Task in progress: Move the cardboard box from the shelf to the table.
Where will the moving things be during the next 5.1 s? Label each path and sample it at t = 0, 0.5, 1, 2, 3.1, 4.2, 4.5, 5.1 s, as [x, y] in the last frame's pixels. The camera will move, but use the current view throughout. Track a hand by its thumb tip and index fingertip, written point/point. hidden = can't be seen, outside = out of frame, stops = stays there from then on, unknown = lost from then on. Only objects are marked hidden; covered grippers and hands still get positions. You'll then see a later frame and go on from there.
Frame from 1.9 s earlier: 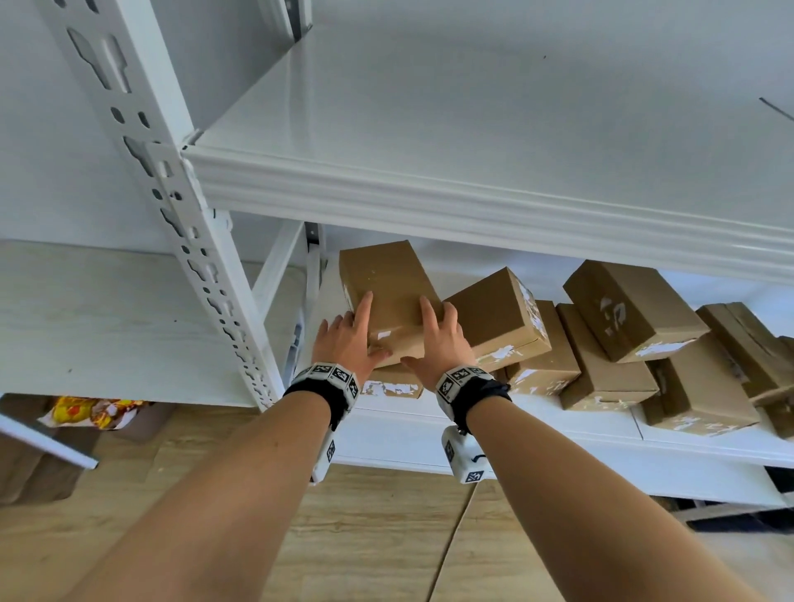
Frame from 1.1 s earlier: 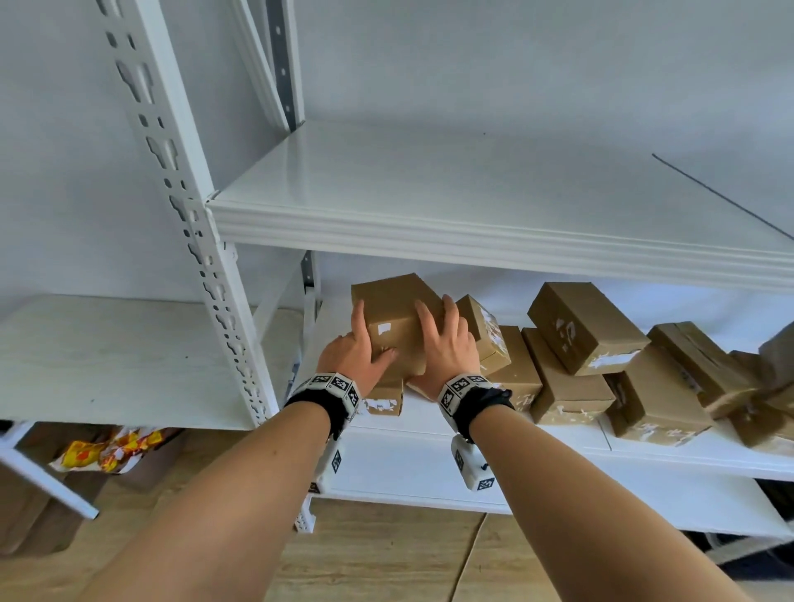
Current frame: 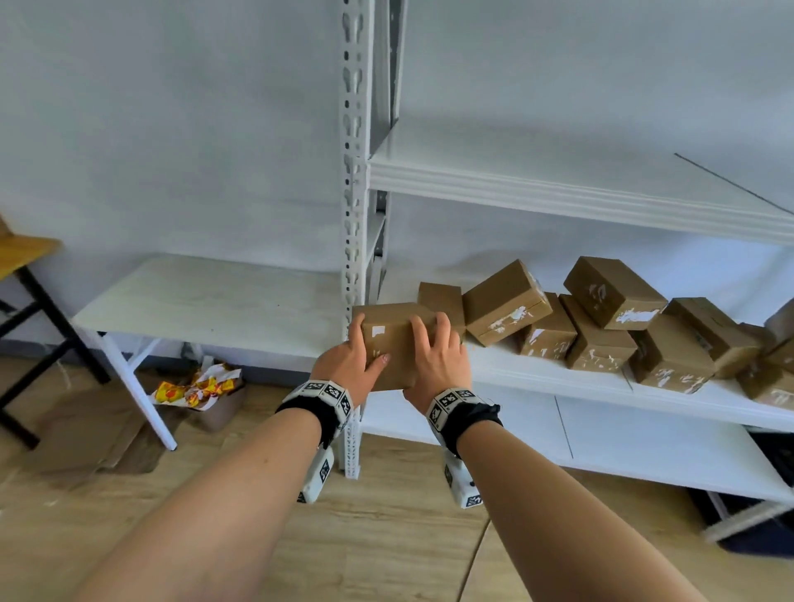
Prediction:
brown cardboard box with small white label scrap: [397, 341] [284, 336] [287, 280] [342, 274] [345, 282] stops
left hand: [384, 352]/[360, 312] [263, 347]/[241, 308] [268, 288]/[254, 259] [322, 286]/[321, 278] [288, 359]/[282, 318] [461, 327]/[450, 288] [475, 319]/[456, 283] [464, 328]/[439, 297]
right hand: [408, 397]/[419, 326] [285, 396]/[301, 324] [289, 317]/[298, 269] [332, 301]/[348, 280] [298, 359]/[297, 310] [479, 333]/[494, 290] [505, 318]/[518, 274] [494, 321]/[505, 296]

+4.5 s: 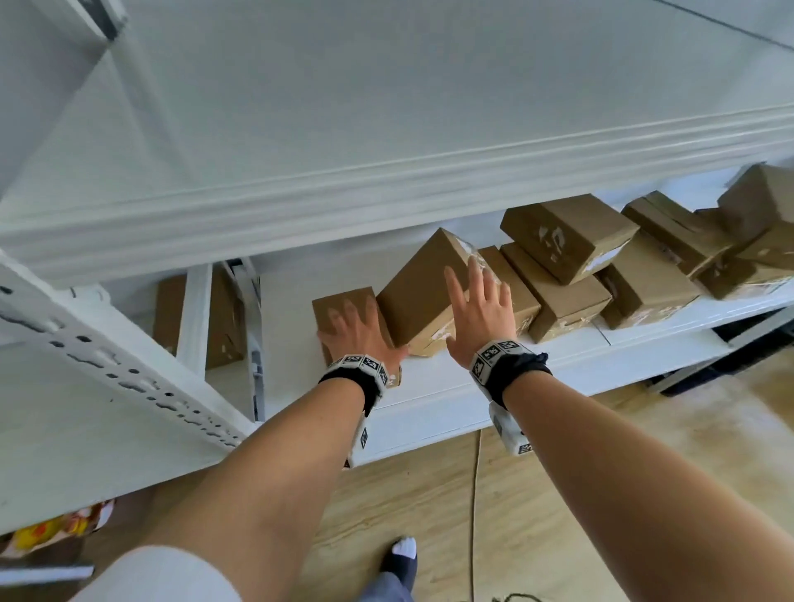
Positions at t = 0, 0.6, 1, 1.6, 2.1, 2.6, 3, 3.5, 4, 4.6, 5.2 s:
small brown cardboard box with torn label: [350, 325] [349, 339] [353, 304] [362, 294] [348, 299] [332, 371] [290, 480] outside outside outside [10, 375]
brown cardboard box with torn white labels: [432, 289] [438, 296] [429, 300] [430, 305] [432, 296] [443, 337] [425, 447] [317, 543] [164, 552] [83, 455] [123, 349]
left hand: [411, 346]/[366, 296] [399, 359]/[348, 322] [399, 334]/[348, 287] [401, 319]/[358, 270] [397, 332]/[343, 287] [381, 409]/[320, 359] [332, 535]/[272, 468] outside outside outside [37, 385]/outside
right hand: [452, 333]/[453, 266] [440, 347]/[443, 301] [422, 312]/[427, 253] [444, 321]/[418, 263] [452, 325]/[436, 272] [435, 387]/[466, 331] [380, 521]/[435, 459] outside/[318, 573] outside/[137, 586] outside/[37, 466] [36, 385]/[111, 342]

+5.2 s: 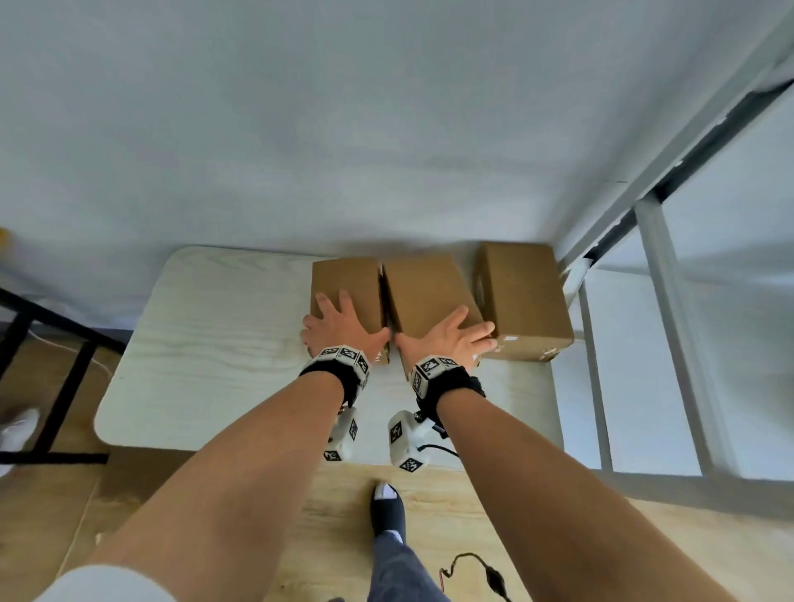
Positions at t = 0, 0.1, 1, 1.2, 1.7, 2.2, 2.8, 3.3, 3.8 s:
small brown cardboard box with torn label: [346, 302] [349, 294] [373, 292] stops
brown cardboard box with torn white labels: [431, 304] [431, 295] [446, 284] stops
left hand: [389, 331]/[340, 290] [390, 323]/[343, 281] [414, 365]/[396, 309] [435, 415]/[415, 354] outside/[558, 548] outside outside outside outside
right hand: [399, 334]/[467, 312] [396, 325]/[465, 306] [439, 384]/[488, 341] [454, 428]/[504, 384] outside/[638, 584] outside outside outside outside

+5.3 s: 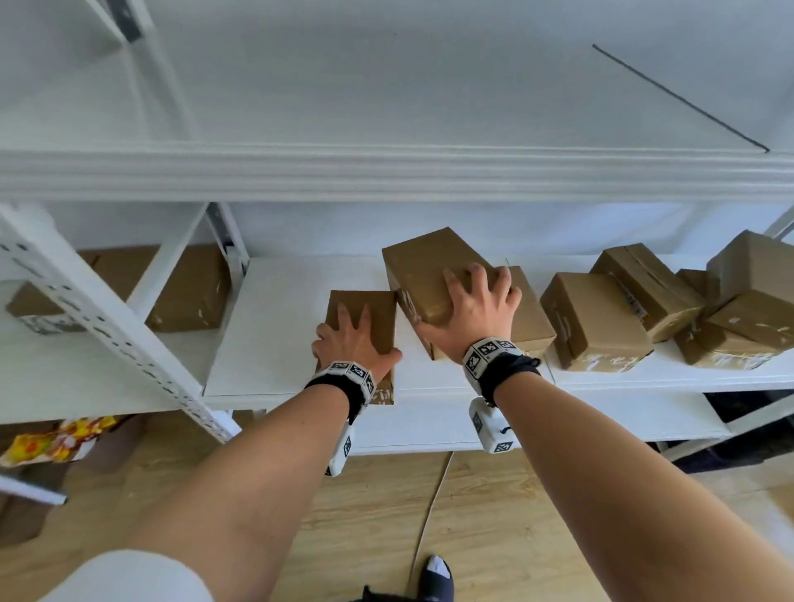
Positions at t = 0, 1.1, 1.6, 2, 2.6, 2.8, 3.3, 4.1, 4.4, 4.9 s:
small taped brown cardboard box: [360, 335] [71, 531] outside outside [1, 264] [19, 262] [14, 247] [11, 272] stops
brown cardboard box with white label strip: [444, 285] [178, 450] outside [17, 339] [96, 262] [113, 256] [122, 257] stops
left hand: [397, 352]/[364, 305] [102, 549]/[58, 491] outside outside [24, 267]/outside [41, 265]/[20, 239] [38, 249]/[26, 226] outside outside [36, 485]/[70, 401]
right hand: [418, 326]/[449, 279] [78, 549]/[150, 458] outside outside [1, 267]/[64, 242] [24, 278]/[81, 246] [38, 293]/[83, 247] outside/[3, 309] outside/[16, 362] [49, 482]/[121, 426]

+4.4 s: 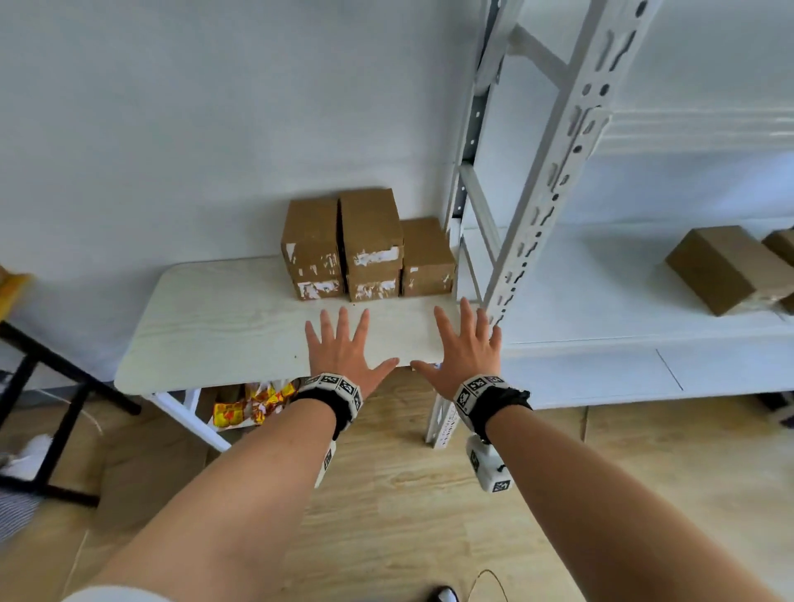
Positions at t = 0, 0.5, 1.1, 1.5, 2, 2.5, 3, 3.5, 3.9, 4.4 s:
long brown cardboard box: [728, 268] [728, 268] [728, 268] [728, 268] [728, 268] [728, 268] [725, 266] [738, 273] [733, 273] [663, 305]
wide brown cardboard box: [782, 252] [782, 252] [782, 252] [782, 252] [782, 252] [782, 252] outside outside outside [742, 292]
left hand: [397, 353]/[364, 307] [504, 397]/[482, 336] [704, 353]/[677, 295] [764, 321]/[743, 268] outside outside/[765, 230] [791, 271]/[748, 239] outside/[756, 246] [788, 287]/[746, 245] [713, 319]/[667, 274]
right hand: [413, 360]/[440, 305] [514, 394]/[560, 350] [711, 360]/[766, 325] [774, 327]/outside outside outside outside outside outside [741, 317]/[756, 278]

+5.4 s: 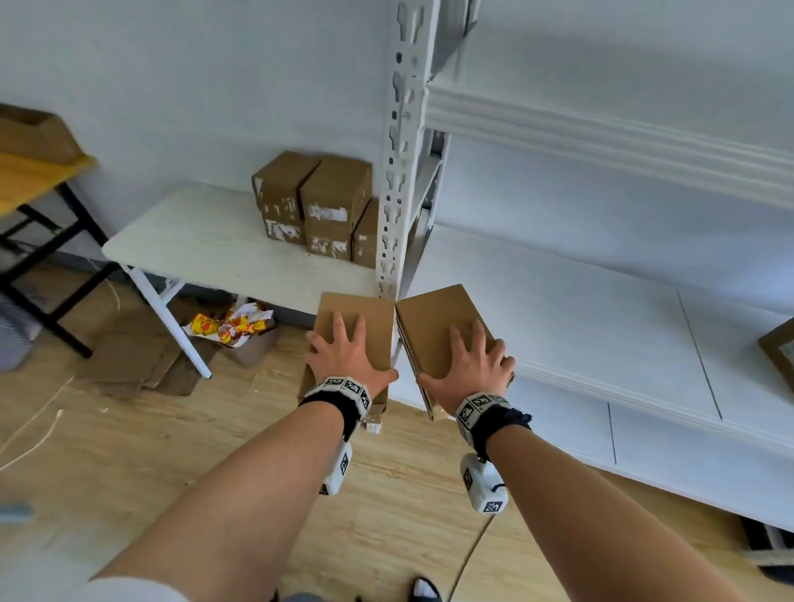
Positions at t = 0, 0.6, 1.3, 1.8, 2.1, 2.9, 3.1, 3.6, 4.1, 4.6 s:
long brown cardboard box: [351, 348] [229, 305] [224, 264] [231, 249] [230, 246] [219, 245] [219, 245] [219, 245] hidden hidden
wide brown cardboard box: [447, 344] [301, 306] [281, 255] [276, 248] [270, 244] [263, 251] [263, 251] [263, 251] hidden hidden
left hand: [398, 370]/[360, 315] [245, 316]/[217, 267] [242, 257]/[221, 225] [235, 239]/[225, 212] [230, 232]/[224, 209] [297, 283]/[307, 240] [335, 329]/[349, 275] [456, 410]/[484, 350] [633, 392]/[651, 338] outside
right hand: [417, 372]/[456, 327] [251, 324]/[302, 287] [240, 257]/[283, 243] [232, 246]/[277, 237] [230, 240]/[274, 233] [302, 282]/[355, 264] [345, 319]/[403, 301] [475, 402]/[549, 405] [659, 413]/[750, 426] outside

